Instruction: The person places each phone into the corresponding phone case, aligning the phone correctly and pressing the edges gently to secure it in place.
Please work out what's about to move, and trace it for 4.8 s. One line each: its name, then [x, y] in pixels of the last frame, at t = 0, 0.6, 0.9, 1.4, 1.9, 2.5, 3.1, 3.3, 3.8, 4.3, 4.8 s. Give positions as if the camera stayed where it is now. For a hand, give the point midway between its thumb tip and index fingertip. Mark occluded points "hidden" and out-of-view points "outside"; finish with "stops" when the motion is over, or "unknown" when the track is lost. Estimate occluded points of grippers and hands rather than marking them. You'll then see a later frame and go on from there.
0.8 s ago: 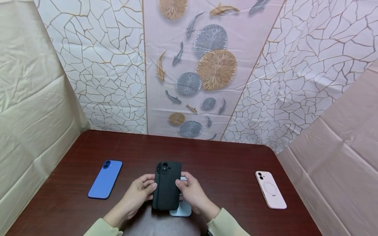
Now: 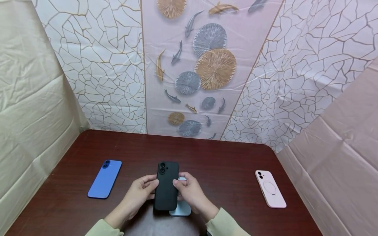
black phone case: [167, 186] [163, 187] [163, 187] [164, 190] [164, 190] [166, 190] [160, 194] stops

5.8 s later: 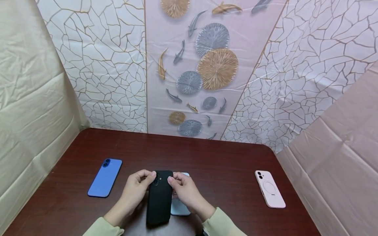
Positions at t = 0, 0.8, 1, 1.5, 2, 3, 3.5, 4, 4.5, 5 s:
black phone case: [159, 197] [163, 192] [163, 191] [163, 190] [167, 186] [168, 184] [168, 182] stops
left hand: [161, 173] [164, 177] [165, 177] [164, 179] [166, 187] [166, 189] [165, 191] [164, 193] [166, 193] [166, 196]
right hand: [172, 178] [175, 175] [176, 174] [176, 174] [180, 170] [182, 169] [183, 168] [182, 168] [185, 167] [185, 167]

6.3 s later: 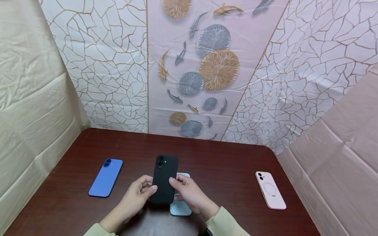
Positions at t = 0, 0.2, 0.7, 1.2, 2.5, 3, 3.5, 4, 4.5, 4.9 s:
black phone case: [164, 180] [162, 176] [160, 175] [170, 181] [209, 191] [212, 194] stops
left hand: [162, 183] [160, 181] [159, 180] [167, 178] [208, 194] [212, 197] [212, 201] stops
right hand: [173, 178] [169, 183] [170, 184] [182, 175] [216, 183] [219, 187] [218, 189] [220, 189] stops

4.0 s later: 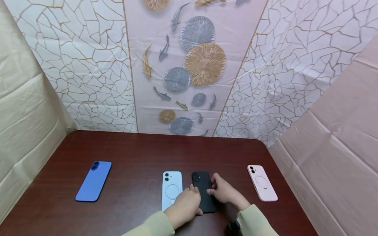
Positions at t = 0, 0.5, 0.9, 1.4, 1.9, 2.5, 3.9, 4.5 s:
left hand: [204, 198] [204, 199] [204, 199] [184, 181] [133, 168] [106, 174] [103, 179] [104, 177]
right hand: [212, 186] [213, 186] [213, 186] [225, 175] [246, 172] [256, 176] [262, 180] [263, 180]

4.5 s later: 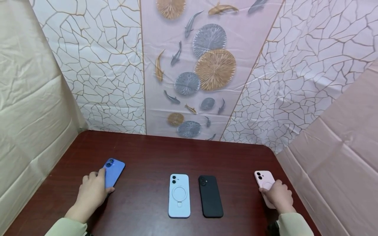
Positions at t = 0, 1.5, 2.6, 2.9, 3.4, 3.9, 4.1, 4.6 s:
blue phone: [109, 178] [122, 176] [140, 182] [147, 182] [151, 183] [152, 185] stops
pink phone case with ring: [268, 189] [242, 178] [186, 177] [176, 179] [170, 181] [166, 186] [164, 187] [162, 187]
left hand: [114, 177] [124, 172] [139, 177] [145, 179] [150, 181] [154, 181] [154, 182] [156, 185]
right hand: [271, 187] [252, 173] [197, 170] [186, 171] [180, 174] [176, 178] [175, 179] [173, 181]

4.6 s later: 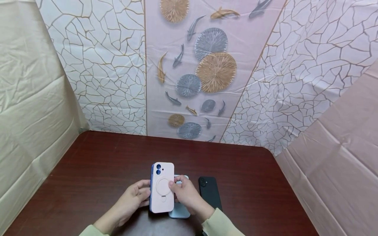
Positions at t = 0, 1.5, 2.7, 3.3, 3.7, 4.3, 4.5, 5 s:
pink phone case with ring: [163, 187] [162, 189] [162, 194] [159, 198] [156, 201] stops
left hand: [157, 185] [159, 185] [161, 186] [158, 176] stops
right hand: [174, 181] [176, 175] [177, 174] [174, 177] [170, 180] stops

